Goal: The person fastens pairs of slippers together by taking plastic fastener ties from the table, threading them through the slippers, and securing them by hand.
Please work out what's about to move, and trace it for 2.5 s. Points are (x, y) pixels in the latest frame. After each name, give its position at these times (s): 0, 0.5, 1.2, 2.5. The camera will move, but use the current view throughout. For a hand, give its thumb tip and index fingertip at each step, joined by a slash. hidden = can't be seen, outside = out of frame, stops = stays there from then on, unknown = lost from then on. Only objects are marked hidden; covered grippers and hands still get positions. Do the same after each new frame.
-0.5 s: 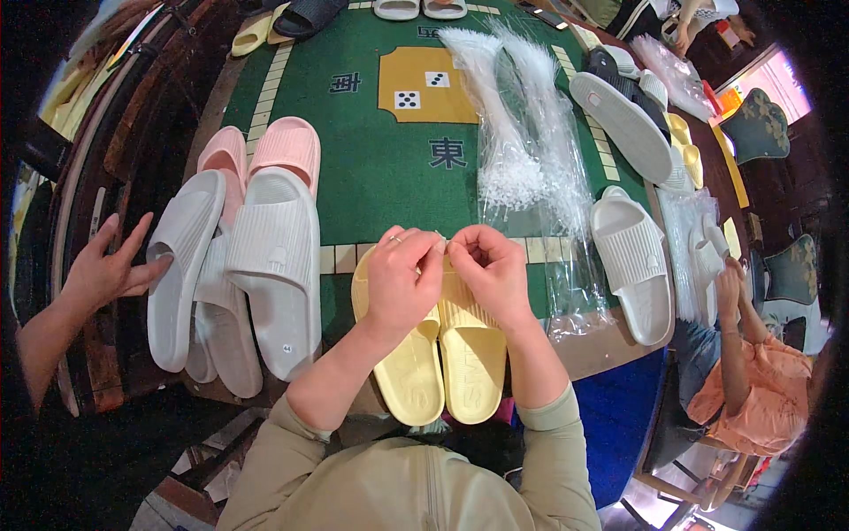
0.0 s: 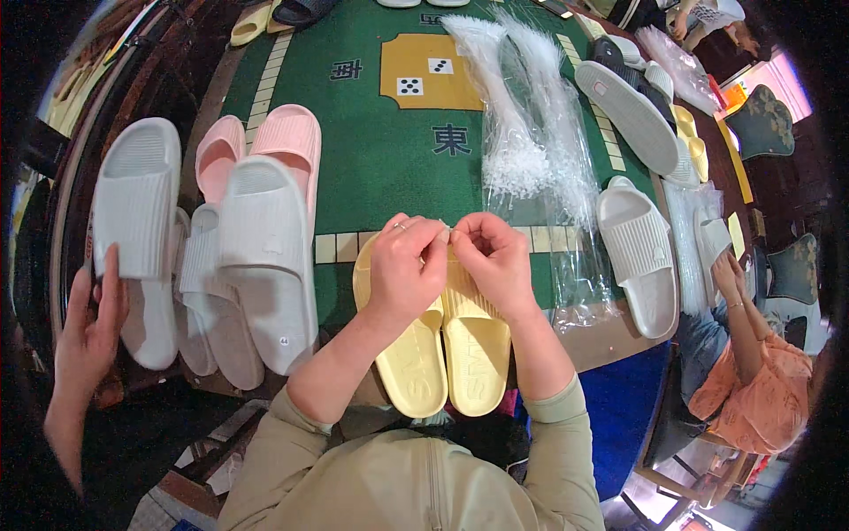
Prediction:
thin clear plastic fastener tie: (448, 230) (441, 220) (443, 218) (490, 204)
left hand: (437, 236)/(441, 238) (431, 227)/(435, 228) (427, 223)/(433, 223) (472, 342)/(451, 285)
right hand: (456, 236)/(457, 237) (461, 232)/(461, 223) (470, 233)/(483, 226) (509, 220)/(513, 207)

